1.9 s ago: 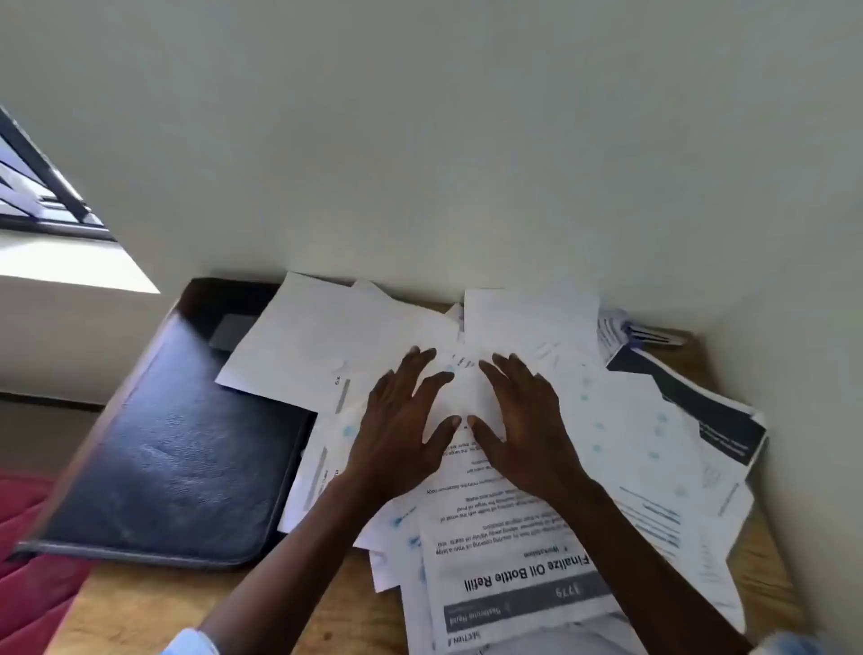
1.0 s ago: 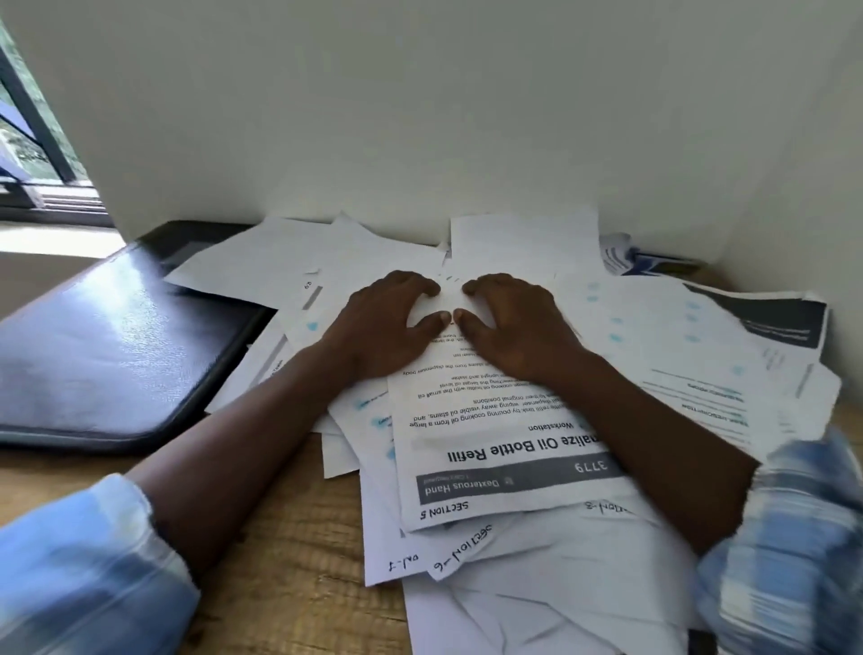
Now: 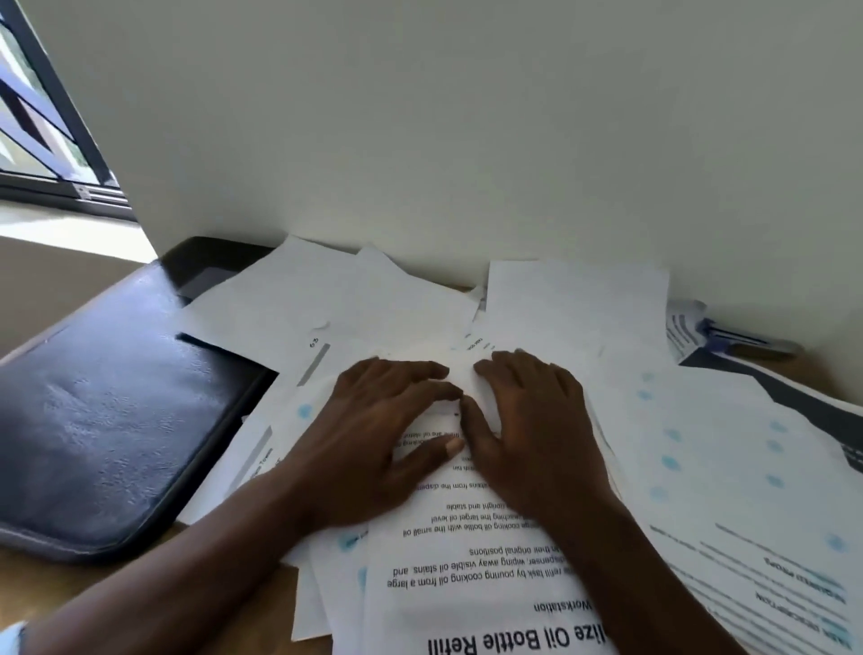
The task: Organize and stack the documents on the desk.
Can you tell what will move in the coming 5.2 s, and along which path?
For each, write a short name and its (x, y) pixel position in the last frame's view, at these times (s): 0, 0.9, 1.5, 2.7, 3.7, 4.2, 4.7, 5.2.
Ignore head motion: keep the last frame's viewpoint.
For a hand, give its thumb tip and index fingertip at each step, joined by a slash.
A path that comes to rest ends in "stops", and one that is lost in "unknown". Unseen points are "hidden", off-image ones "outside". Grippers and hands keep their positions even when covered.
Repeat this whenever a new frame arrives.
sheet titled Finalize Oil Bottle Refill: (472, 533) (507, 534) (608, 513) outside stops
blue-spotted printed sheet: (330, 520) (359, 443) (404, 509) (363, 515) (251, 488) (208, 462) (235, 406) (255, 459)
printed sheet with grey header stripe: outside outside outside outside (497, 576) (476, 542) (557, 424) (457, 480)
left hand: (454, 434)/(459, 389) (339, 341)/(293, 316) (389, 355)/(347, 278) (467, 491)/(411, 388) (363, 457)/(400, 437) (283, 420)/(324, 391) (290, 435)/(335, 406) (206, 407)/(235, 382)
right hand: (471, 402)/(484, 375) (497, 391)/(514, 373) (606, 374)/(601, 350) (572, 409)/(564, 387) (504, 420)/(530, 404) (531, 390)/(532, 349) (679, 326)/(681, 312) (567, 354)/(568, 345)

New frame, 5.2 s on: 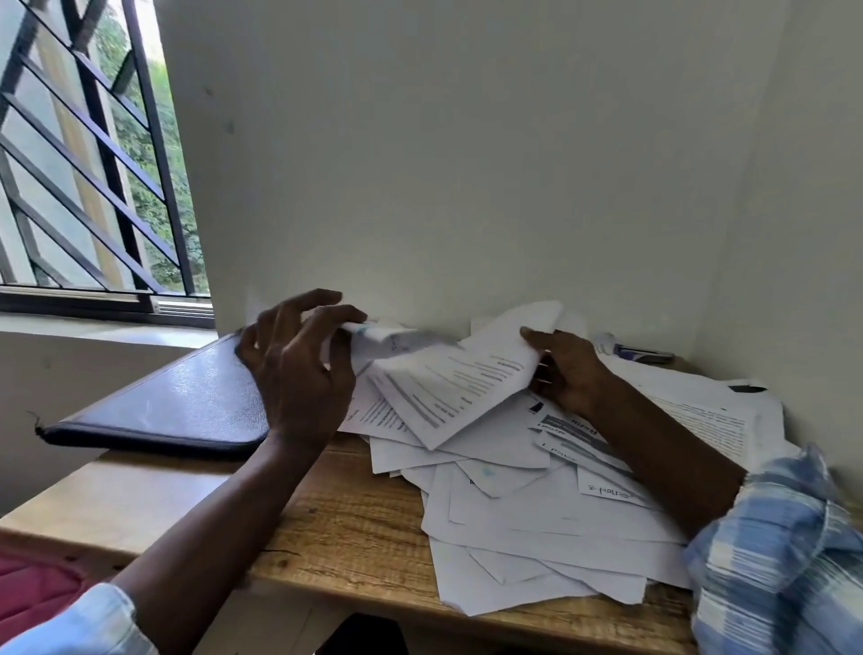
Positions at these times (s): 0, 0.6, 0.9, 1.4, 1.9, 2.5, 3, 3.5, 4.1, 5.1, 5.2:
blue-spotted printed sheet: (371, 340) (441, 386) (445, 381) (470, 312) (414, 299) (397, 198) (291, 191) (240, 405) (263, 425) stops
printed sheet with grey header stripe: (465, 371) (445, 424) (457, 390) (474, 323) (388, 330) (439, 239) (362, 260) (266, 448) (281, 474) stops
blue-spotted printed sheet: hidden hidden hidden hidden hidden (369, 382) (369, 382) (402, 403) (450, 382) (414, 391) (399, 371)
left hand: (340, 330)/(357, 314) (385, 390)/(421, 376) (376, 342)/(363, 356) (398, 325)/(429, 390) (358, 315)/(360, 320) (391, 173)/(374, 180) (323, 230)/(309, 203) (232, 389)/(216, 370) (377, 380)/(369, 355) (342, 347)/(368, 309) (318, 323)/(348, 281)
right hand: (520, 336)/(522, 339) (488, 369)/(516, 347) (516, 363)/(557, 329) (543, 337)/(537, 312) (526, 311)/(580, 267) (458, 213)/(467, 195) (445, 241)/(448, 209) (394, 428)/(406, 395) (429, 400)/(472, 387) (489, 356)/(495, 358) (480, 358)/(486, 353)

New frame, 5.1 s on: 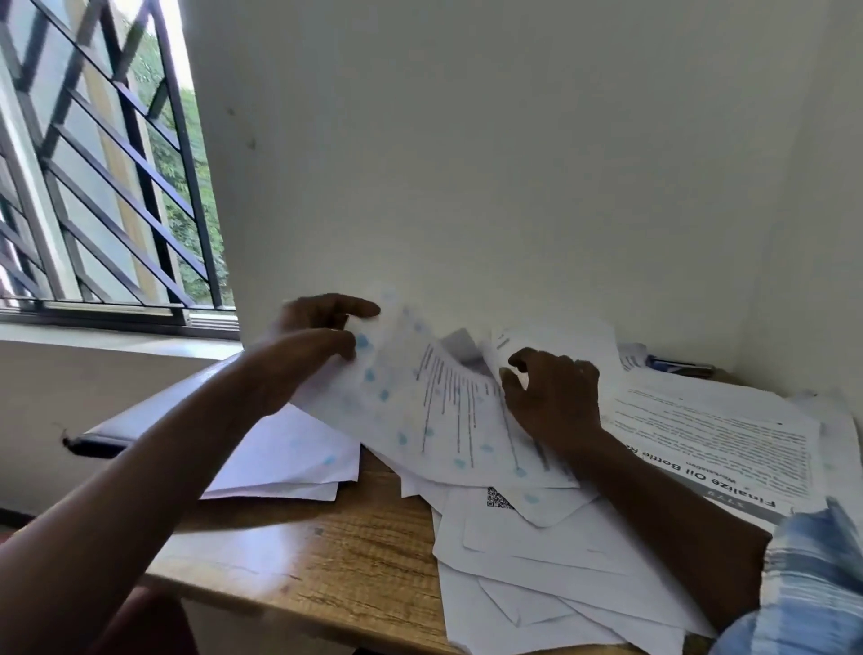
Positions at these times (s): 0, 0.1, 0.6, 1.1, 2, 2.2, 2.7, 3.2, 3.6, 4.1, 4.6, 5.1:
blue-spotted printed sheet: (425, 405) (408, 384) (383, 266) (369, 294) (215, 406) (232, 436) (219, 432) stops
blue-spotted printed sheet: (546, 497) (546, 497) (546, 497) (546, 497) (546, 497) (546, 497) (458, 419) (502, 442) (456, 410) (389, 328) (397, 317) (234, 254)
left hand: (349, 359)/(377, 320) (324, 335)/(356, 292) (241, 270)/(277, 214) (245, 303)/(276, 249) (274, 433)/(234, 454) (296, 478)/(231, 501) (430, 386)/(414, 400) (489, 415)/(446, 386) (400, 350)/(391, 356) (289, 298)/(293, 295) (285, 300)/(288, 297) (194, 283)/(156, 260)
right hand: (507, 368)/(514, 370) (497, 370)/(504, 365) (483, 350)/(475, 358) (482, 350)/(468, 358) (429, 426)/(444, 411) (427, 430)/(442, 421) (454, 392)/(459, 403) (499, 367)/(494, 380) (498, 374)/(511, 400) (516, 369)/(514, 359) (516, 367)/(508, 362) (428, 408)/(417, 392)

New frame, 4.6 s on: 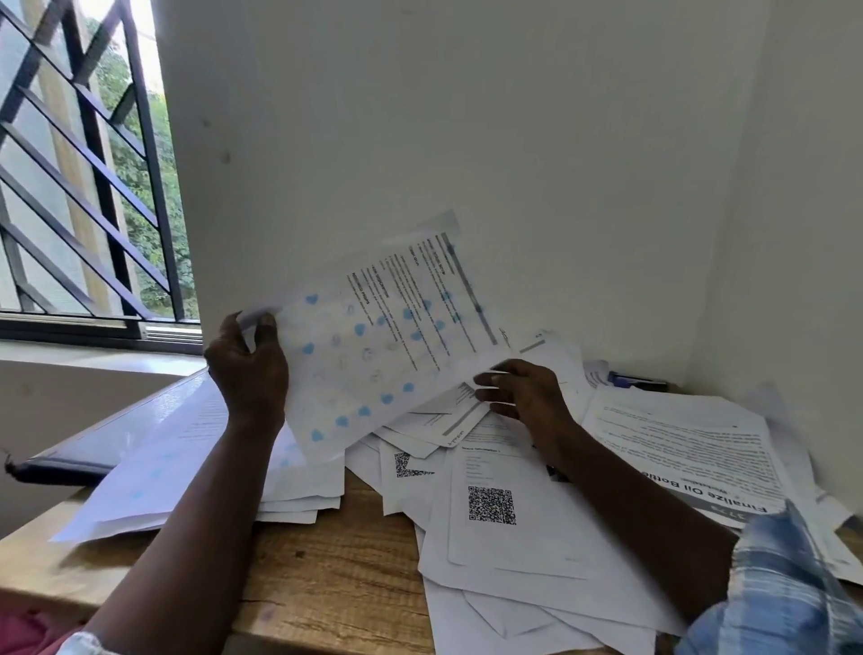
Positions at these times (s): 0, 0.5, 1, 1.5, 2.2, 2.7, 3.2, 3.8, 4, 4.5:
blue-spotted printed sheet: (378, 335) (216, 270) (202, 409) (230, 429) stops
white sheet with short printed text: hidden hidden hidden hidden (415, 403) (415, 403) (415, 403) (437, 407) (430, 374) (475, 385)
sheet with QR code: (526, 497) (526, 497) (526, 497) (526, 497) (542, 504) (587, 472) (599, 464) (579, 499) (573, 486) (563, 508)
left hand: (264, 317)/(267, 313) (173, 299)/(129, 274) (146, 449)/(118, 386) (166, 456)/(161, 403) (485, 464)/(460, 451) (482, 339)/(509, 360) (484, 506)/(486, 450) (428, 433)/(426, 418) (411, 382)/(410, 392) (484, 457)/(492, 427)
right hand: (494, 384)/(486, 380) (410, 426)/(399, 410) (341, 403)/(362, 419) (388, 399)/(387, 397) (503, 424)/(519, 453) (526, 354)/(483, 357) (554, 352)/(553, 403) (485, 422)/(477, 421) (485, 411)/(472, 419) (518, 411)/(499, 401)

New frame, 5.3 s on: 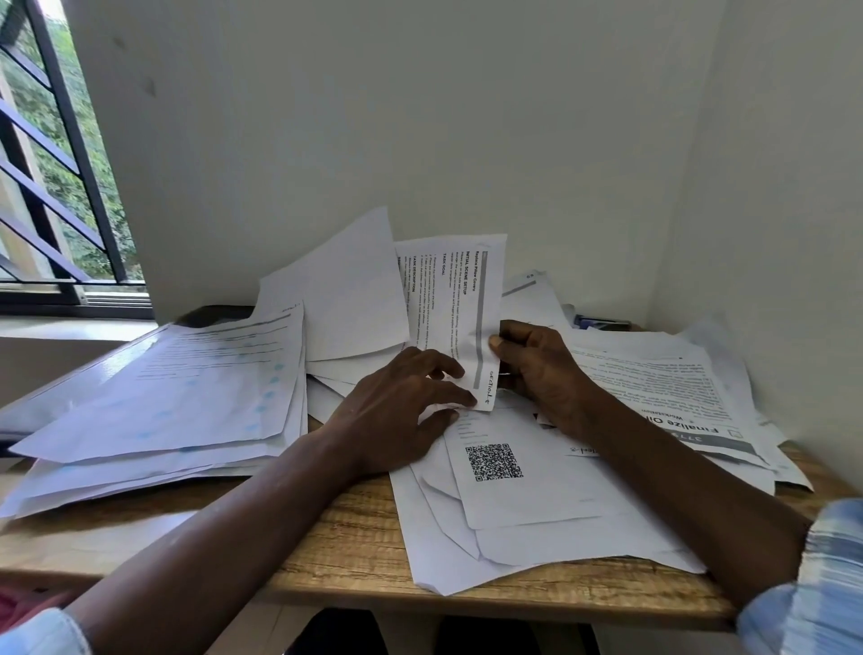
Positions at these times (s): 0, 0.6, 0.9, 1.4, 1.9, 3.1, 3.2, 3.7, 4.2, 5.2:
blue-spotted printed sheet: (155, 470) (155, 470) (155, 470) (155, 470) (155, 470) (155, 470) (155, 470) (236, 349) stops
blue-spotted printed sheet: (182, 385) (182, 385) (182, 385) (182, 385) (232, 384) (185, 353) (188, 354) (175, 347) (167, 342) (166, 351)
white sheet with short printed text: (431, 311) (470, 156) (366, 216) (333, 282) (375, 298) (317, 288) stops
left hand: (457, 407)/(477, 394) (422, 355)/(426, 322) (290, 295)/(286, 275) (243, 316)/(216, 310) (290, 333)/(270, 320) (224, 315)/(239, 305) (234, 323)/(252, 288) (206, 304)/(225, 283) (199, 301)/(210, 293) (205, 299)/(215, 305)
right hand: (489, 341)/(472, 333) (588, 204)/(579, 171) (485, 245)/(472, 232) (430, 325)/(463, 289) (454, 319)/(497, 306) (305, 337)/(306, 342) (304, 335)/(301, 332) (289, 317)/(303, 357) (271, 335)/(308, 360) (283, 355)/(273, 313)

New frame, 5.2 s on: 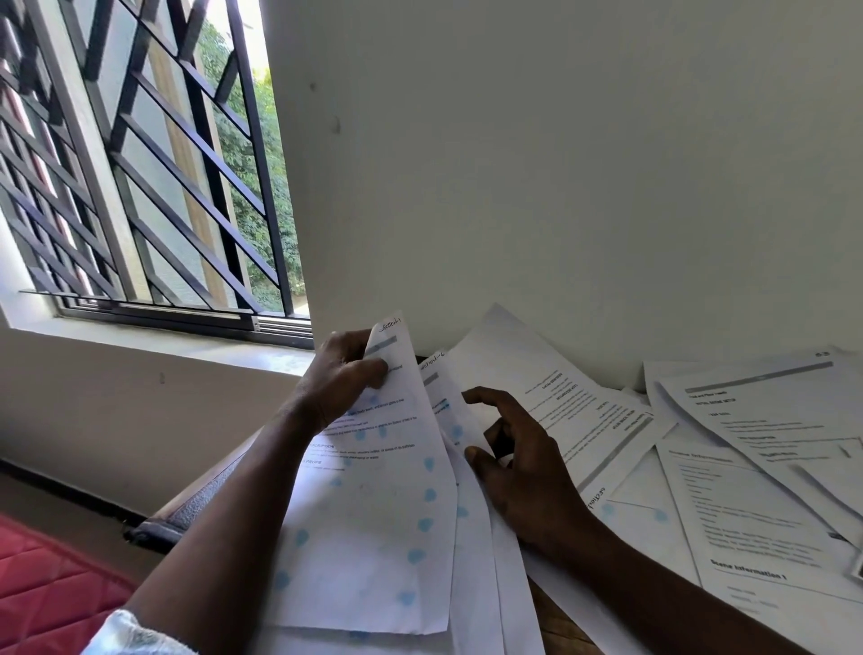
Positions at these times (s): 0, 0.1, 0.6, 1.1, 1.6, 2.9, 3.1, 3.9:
blue-spotted printed sheet: (469, 527) (470, 527) (470, 527) (472, 544) (479, 555) (575, 396) hidden hidden
blue-spotted printed sheet: (364, 486) (364, 487) (365, 486) (376, 491) (379, 490) (474, 296) (520, 261) (704, 287)
white sheet with short printed text: (546, 392) (546, 392) (546, 392) (546, 392) (562, 428) (617, 253) (765, 217) outside
left hand: (384, 373)/(388, 371) (385, 376)/(392, 371) (381, 380)/(377, 387) (394, 395)/(415, 360) (403, 403)/(434, 357) (477, 196)/(449, 168) (481, 142)/(440, 116) (522, 343)/(502, 302)
right hand: (468, 449)/(462, 399) (466, 452)/(457, 406) (478, 415)/(460, 422) (470, 427)/(465, 398) (599, 443)/(650, 408) (747, 207)/(630, 219) (751, 200)/(627, 207) outside/(857, 267)

